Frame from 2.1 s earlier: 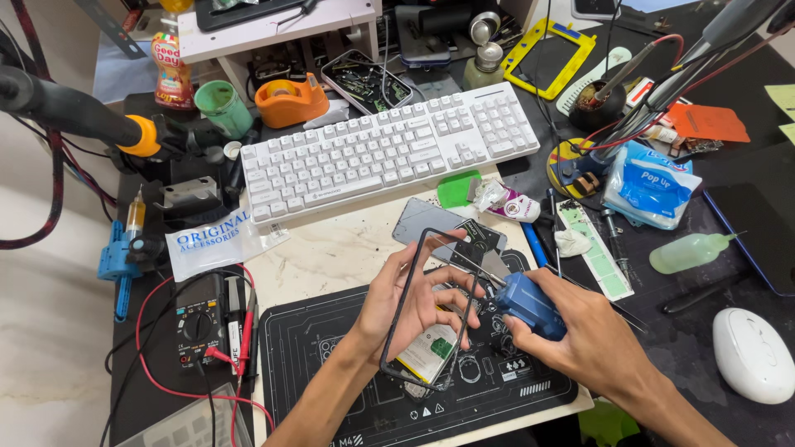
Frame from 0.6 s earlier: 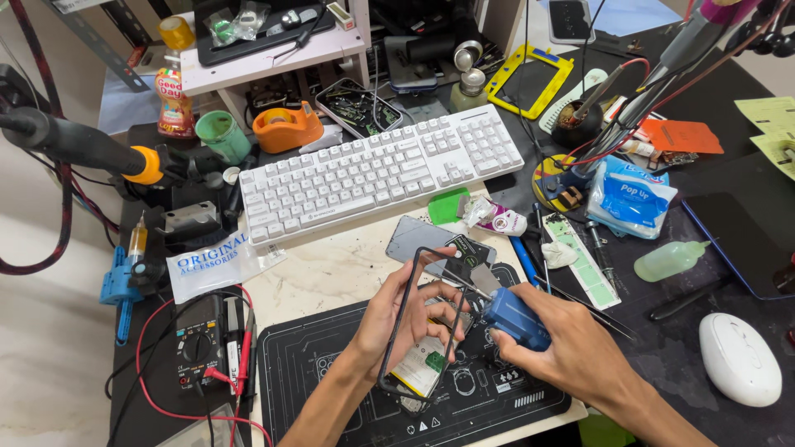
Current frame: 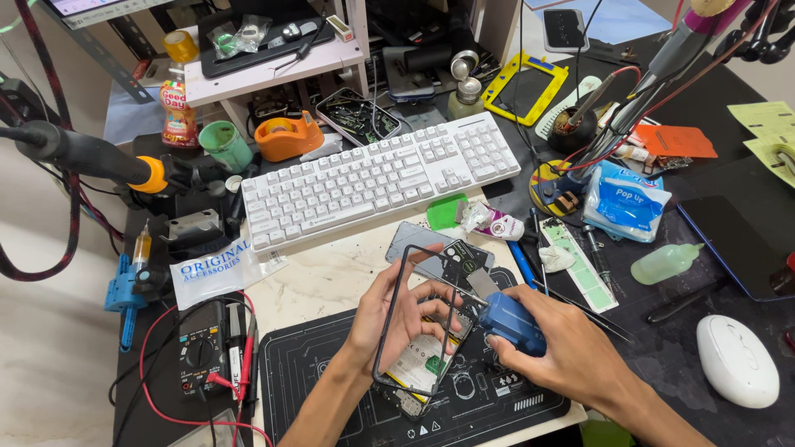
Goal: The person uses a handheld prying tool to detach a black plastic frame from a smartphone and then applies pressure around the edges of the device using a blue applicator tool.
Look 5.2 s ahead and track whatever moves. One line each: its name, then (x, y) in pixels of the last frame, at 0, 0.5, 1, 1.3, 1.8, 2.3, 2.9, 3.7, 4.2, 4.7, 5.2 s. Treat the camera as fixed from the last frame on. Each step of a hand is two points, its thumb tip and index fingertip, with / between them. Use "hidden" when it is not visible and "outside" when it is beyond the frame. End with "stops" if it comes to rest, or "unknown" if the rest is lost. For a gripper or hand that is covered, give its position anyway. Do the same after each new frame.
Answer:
blue rotary tool with metal rod: (514, 324) (506, 328) (506, 330) (504, 332) (505, 332) (504, 334) (500, 338) (496, 344) (496, 346) (494, 347) (493, 354)
right hand: (489, 342)/(503, 292) (488, 347)/(495, 296) (484, 350)/(498, 300) (487, 352)/(495, 303) (489, 353)/(498, 303) (489, 354)/(495, 308) (487, 360)/(491, 311) (484, 370)/(487, 317) (481, 371)/(485, 319) (479, 372)/(484, 319) (479, 381)/(478, 329)

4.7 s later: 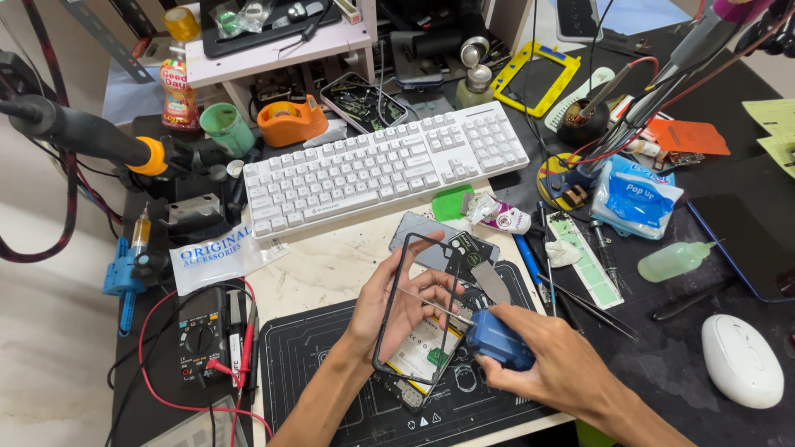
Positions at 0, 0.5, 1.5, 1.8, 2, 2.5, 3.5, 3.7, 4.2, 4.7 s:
black plastic phone frame: (417, 309) (414, 306) (413, 293) (414, 286) (414, 280) stops
blue rotary tool with metal rod: (499, 340) (498, 348) (505, 336) (504, 335) (501, 335) (502, 335) (503, 335) (502, 333) (495, 320) (497, 329)
left hand: (397, 247)/(445, 237) (396, 245)/(442, 235) (383, 237)/(430, 223) (388, 243)/(430, 221) (389, 240)/(430, 221) (393, 240)/(436, 225) stops
right hand: (484, 365)/(490, 312) (483, 374)/(484, 322) (486, 355)/(489, 312) (486, 356)/(490, 309) (483, 357)/(488, 308) (483, 357)/(488, 311) (485, 358)/(489, 310) (484, 355)/(487, 305) (477, 345)/(481, 293) (483, 352)/(485, 302)

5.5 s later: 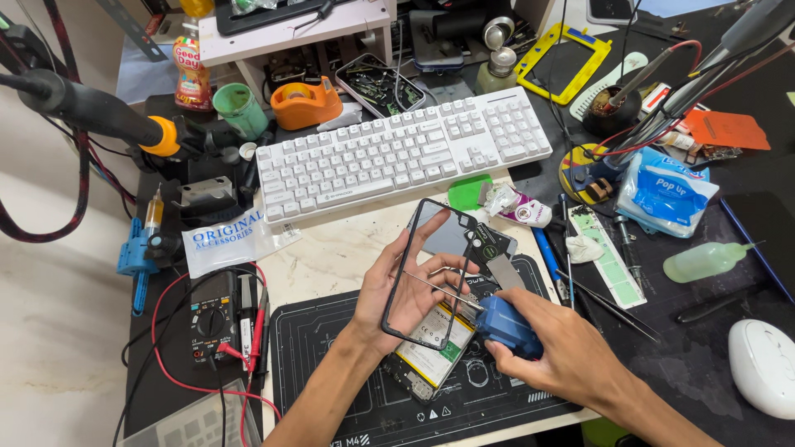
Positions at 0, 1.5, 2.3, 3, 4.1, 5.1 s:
black plastic phone frame: (429, 274) (446, 291) (488, 363) (541, 366) (557, 369) (536, 354)
blue rotary tool with metal rod: (508, 327) (524, 329) (555, 356) (596, 346) (606, 338) (608, 316)
left hand: (405, 231)/(452, 215) (430, 239)/(469, 226) (447, 274)/(453, 270) (450, 293)/(446, 290) (445, 299)/(433, 300) (414, 242)/(392, 254)
right hand: (493, 349)/(498, 298) (506, 328)/(494, 293) (529, 327)/(499, 334) (558, 329)/(547, 316) (569, 331)/(569, 308) (603, 287)/(555, 297)

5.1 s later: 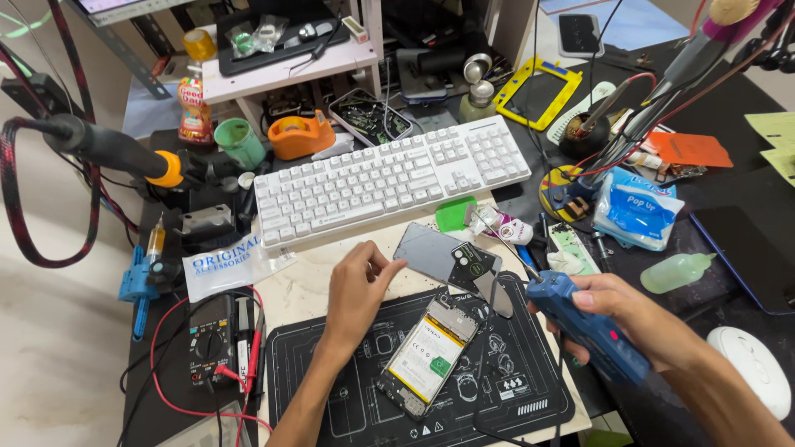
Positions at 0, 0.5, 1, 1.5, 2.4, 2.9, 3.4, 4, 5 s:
black plastic phone frame: (520, 366) (487, 337) (460, 317) (429, 295) (412, 267) (415, 276) (399, 266) stops
blue rotary tool with metal rod: (585, 327) (563, 316) (555, 327) (576, 320) (559, 307) (562, 320) (500, 333) (485, 327) (487, 327)
left hand: (402, 262)/(382, 274) (444, 275)/(466, 285) (435, 269)/(483, 259) (405, 250)/(454, 244) (389, 227)/(442, 228) (389, 239)/(443, 240) (365, 235)/(420, 233) (366, 235)/(422, 235) (371, 236)/(431, 239)
right hand: (577, 299)/(537, 310) (569, 287)/(523, 290) (562, 313)/(515, 292) (592, 290)/(538, 296) (573, 280)/(528, 284) (576, 296)/(529, 295) (490, 356)/(488, 311) (468, 351)/(469, 305) (471, 349)/(470, 306)

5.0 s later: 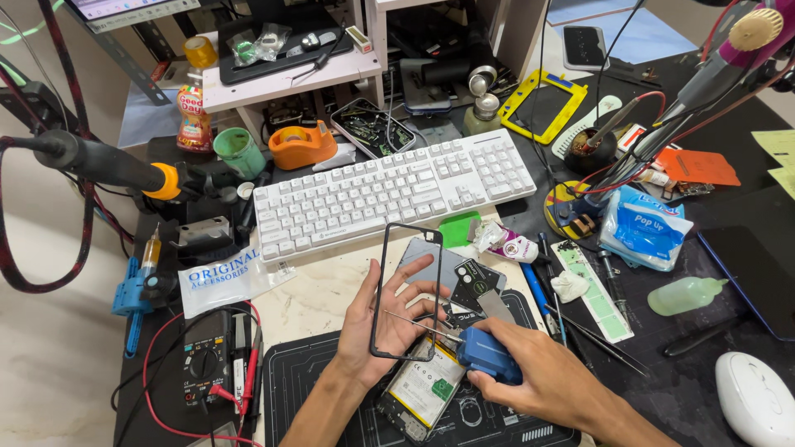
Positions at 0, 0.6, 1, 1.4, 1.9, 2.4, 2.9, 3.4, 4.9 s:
black plastic phone frame: (406, 292) (435, 280) (456, 276) (460, 279) stops
blue rotary tool with metal rod: (489, 356) (533, 343) (540, 347) (537, 346) (538, 344) (537, 346) (536, 353) (534, 354) (532, 359)
left hand: (373, 260)/(434, 263) (407, 244)/(465, 251) (426, 238)/(467, 225) (432, 240)/(464, 219) (435, 242)/(460, 218) (436, 245)/(473, 245) (434, 246)/(476, 255) (432, 244)/(483, 273) (433, 242)/(454, 220)
right hand: (473, 380)/(472, 332) (517, 364)/(514, 316) (519, 370)/(527, 315) (521, 367)/(528, 310) (521, 367)/(527, 311) (519, 368)/(527, 319) (516, 376)/(524, 326) (518, 379)/(522, 322) (519, 387)/(517, 329)

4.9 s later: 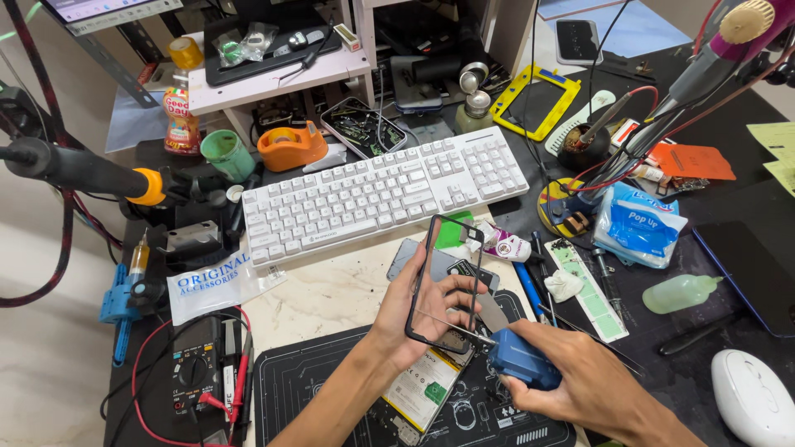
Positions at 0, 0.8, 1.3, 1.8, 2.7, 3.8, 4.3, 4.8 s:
black plastic phone frame: (445, 284) (444, 281) (440, 278) (441, 279) (440, 273) (438, 272) stops
blue rotary tool with metal rod: (523, 359) (522, 360) (519, 364) (520, 368) (516, 369) (518, 366) (516, 374) (516, 366)
left hand: (420, 243)/(442, 220) (418, 242)/(441, 219) (416, 238)/(461, 246) (417, 239)/(461, 244) (416, 237)/(446, 224) (410, 236)/(441, 218) (406, 235)/(446, 224) (405, 235)/(448, 230)
right hand: (509, 387)/(508, 328) (507, 386)/(503, 332) (500, 394)/(498, 334) (504, 398)/(501, 339) (504, 397)/(497, 342) (504, 395)/(496, 340) (503, 404)/(496, 349) (501, 396)/(496, 340)

